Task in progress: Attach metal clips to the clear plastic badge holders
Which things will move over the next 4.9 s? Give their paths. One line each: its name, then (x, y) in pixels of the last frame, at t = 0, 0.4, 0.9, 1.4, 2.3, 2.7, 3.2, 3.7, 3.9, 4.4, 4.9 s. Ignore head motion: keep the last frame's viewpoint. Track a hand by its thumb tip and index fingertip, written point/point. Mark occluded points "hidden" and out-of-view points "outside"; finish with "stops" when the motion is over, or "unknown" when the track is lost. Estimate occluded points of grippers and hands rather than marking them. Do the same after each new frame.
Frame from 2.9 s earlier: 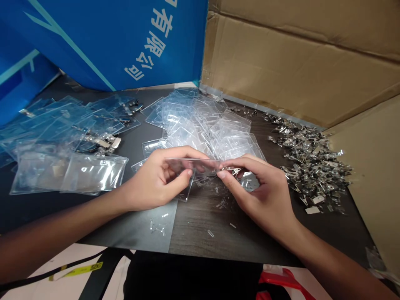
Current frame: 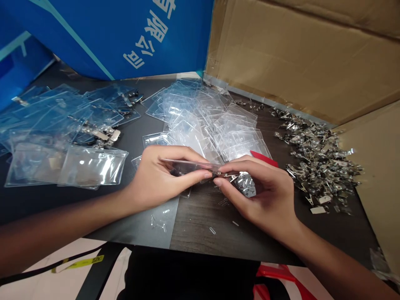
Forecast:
clear plastic badge holder: (191, 167) (191, 164) (101, 67) hidden hidden hidden hidden hidden hidden hidden hidden
metal badge clip: (224, 174) (218, 169) (131, 88) (130, 95) hidden hidden hidden hidden hidden hidden hidden
clear plastic badge holder: hidden hidden (175, 170) (175, 170) (178, 172) (194, 162) (203, 178) (203, 187) (206, 168) (207, 172) (204, 172)
metal badge clip: hidden hidden hidden (282, 136) (281, 133) (248, 152) (231, 165) (228, 173) (234, 171) (226, 176) (221, 182)
left hand: (212, 175)/(211, 173) (209, 166)/(213, 168) (128, 82)/(140, 72) unknown
right hand: (220, 179)/(218, 176) (217, 178)/(217, 162) (272, 136)/(265, 131) (278, 137)/(273, 132) (272, 133)/(273, 135) (242, 153)/(240, 152) (225, 166)/(219, 172) (212, 177)/(217, 182) (218, 172)/(222, 180) (214, 181)/(218, 188) (210, 186)/(213, 193)

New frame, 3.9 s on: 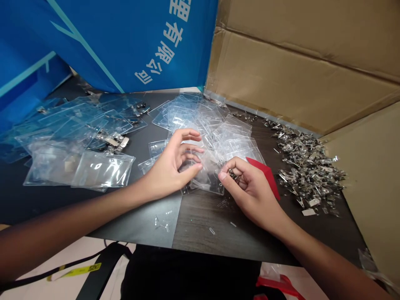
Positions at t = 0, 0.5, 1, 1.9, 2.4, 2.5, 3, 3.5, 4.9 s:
clear plastic badge holder: (206, 172) (207, 175) (205, 176) (200, 169) (202, 180) (202, 180) (204, 179) (203, 177) (203, 174)
metal badge clip: (231, 174) (224, 178) (220, 184) (222, 178) (217, 177) (217, 180) (215, 185) (213, 192) (216, 185)
left hand: (204, 169)/(201, 140) (214, 178)/(211, 150) (210, 184)/(212, 150) (204, 165)/(209, 142) (201, 178)/(204, 163) (202, 177)/(205, 164) (207, 182)/(210, 160) (210, 196)/(219, 153) (215, 188)/(211, 154)
right hand: (217, 175)/(221, 182) (214, 183)/(217, 189) (211, 187)/(214, 193) (218, 175)/(221, 195) (216, 178)/(213, 193) (215, 180)/(213, 196) (205, 189)/(214, 198) (205, 204)/(202, 196) (212, 190)/(206, 194)

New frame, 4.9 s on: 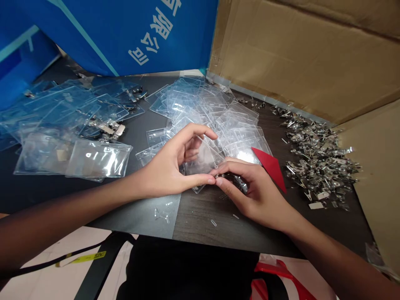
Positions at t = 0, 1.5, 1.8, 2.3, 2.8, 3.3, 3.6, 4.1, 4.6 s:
clear plastic badge holder: (204, 165) (92, 89) hidden hidden hidden hidden hidden hidden hidden
clear plastic badge holder: hidden (152, 160) (152, 160) (150, 156) (139, 162) (189, 153) (206, 151) (209, 165) (204, 161)
metal badge clip: hidden hidden hidden (291, 129) (293, 127) (288, 121) (266, 138) (231, 165) (229, 164)
left hand: (217, 180)/(214, 142) (104, 81)/(95, 73) (93, 97)/(84, 88) (153, 162)/(155, 143) (135, 151)/(135, 147) (200, 143)/(203, 148) (207, 169)/(204, 178) (219, 179)/(215, 164) (205, 162)/(203, 146)
right hand: (213, 181)/(207, 185) (290, 139)/(285, 132) (296, 134)/(289, 132) (295, 133)/(289, 132) (292, 130)/(290, 126) (287, 126)/(288, 122) (262, 149)/(262, 136) (221, 164)/(214, 175) (220, 167)/(208, 159)

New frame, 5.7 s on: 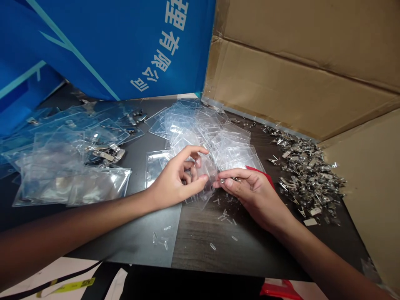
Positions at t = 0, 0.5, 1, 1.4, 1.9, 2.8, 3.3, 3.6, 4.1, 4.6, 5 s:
clear plastic badge holder: (203, 181) (204, 182) (206, 185) (204, 181) (202, 176) (203, 176) (192, 166) (131, 111) (107, 123) hidden hidden
metal badge clip: (222, 181) (220, 186) (217, 193) (222, 189) (220, 194) (220, 192) (190, 177) hidden hidden hidden hidden
clear plastic badge holder: hidden hidden hidden hidden hidden hidden hidden hidden (160, 166) (142, 150) (105, 135)
left hand: (207, 179)/(208, 156) (209, 181)/(207, 158) (212, 184)/(210, 160) (213, 188)/(208, 153) (215, 193)/(207, 152) (216, 195)/(206, 155) (206, 177)/(196, 132) (148, 117)/(140, 98) (115, 117)/(108, 114) (154, 153)/(151, 152) (121, 156)/(124, 162)
right hand: (222, 182)/(218, 179) (219, 186)/(220, 197) (215, 196)/(213, 201) (218, 193)/(212, 199) (216, 202)/(209, 200) (220, 196)/(213, 202) (234, 172)/(226, 160) (272, 161)/(267, 155) (277, 161)/(271, 158) stops

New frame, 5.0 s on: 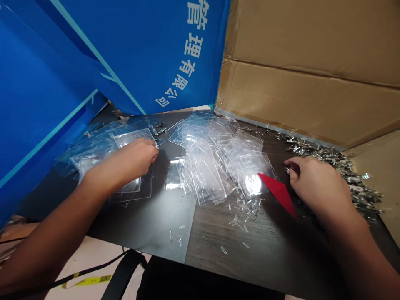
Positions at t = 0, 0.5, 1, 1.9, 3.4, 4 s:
clear plastic badge holder: (136, 143) (128, 138) (124, 139) hidden (141, 148) (141, 148)
clear plastic badge holder: (177, 173) (177, 173) (177, 173) (155, 157) (216, 191) (215, 187)
metal badge clip: (289, 170) (288, 168) (292, 165) hidden (241, 200) (243, 185)
left hand: (146, 161)/(148, 166) (147, 155)/(153, 143) (156, 158)/(161, 146) (152, 147)/(151, 148) (221, 193)/(220, 172) (220, 187)/(224, 164)
right hand: (292, 169)/(285, 167) (292, 170)/(284, 166) (298, 162)/(289, 161) (291, 159)/(279, 154) (226, 201)/(222, 201) (237, 184)/(232, 180)

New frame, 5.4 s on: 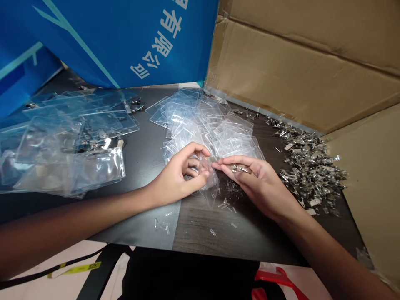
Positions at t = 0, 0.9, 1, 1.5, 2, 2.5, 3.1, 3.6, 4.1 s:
metal badge clip: (239, 169) (232, 174) (230, 176) (228, 176) (224, 178) (222, 179) (222, 178) (222, 179) (222, 184)
left hand: (211, 176)/(209, 159) (216, 179)/(203, 162) (217, 180)/(204, 162) (217, 181)/(204, 163) (214, 178)/(201, 162) (214, 176)/(201, 159) (217, 178)/(203, 149) (218, 180)/(201, 150) (219, 184)/(203, 155)
right hand: (227, 173)/(223, 163) (222, 174)/(219, 175) (222, 177)/(220, 177) (223, 176)/(226, 182) (220, 180)/(218, 180) (215, 188)/(217, 180) (222, 183)/(220, 174) (220, 183)/(219, 178) (216, 190)/(218, 186)

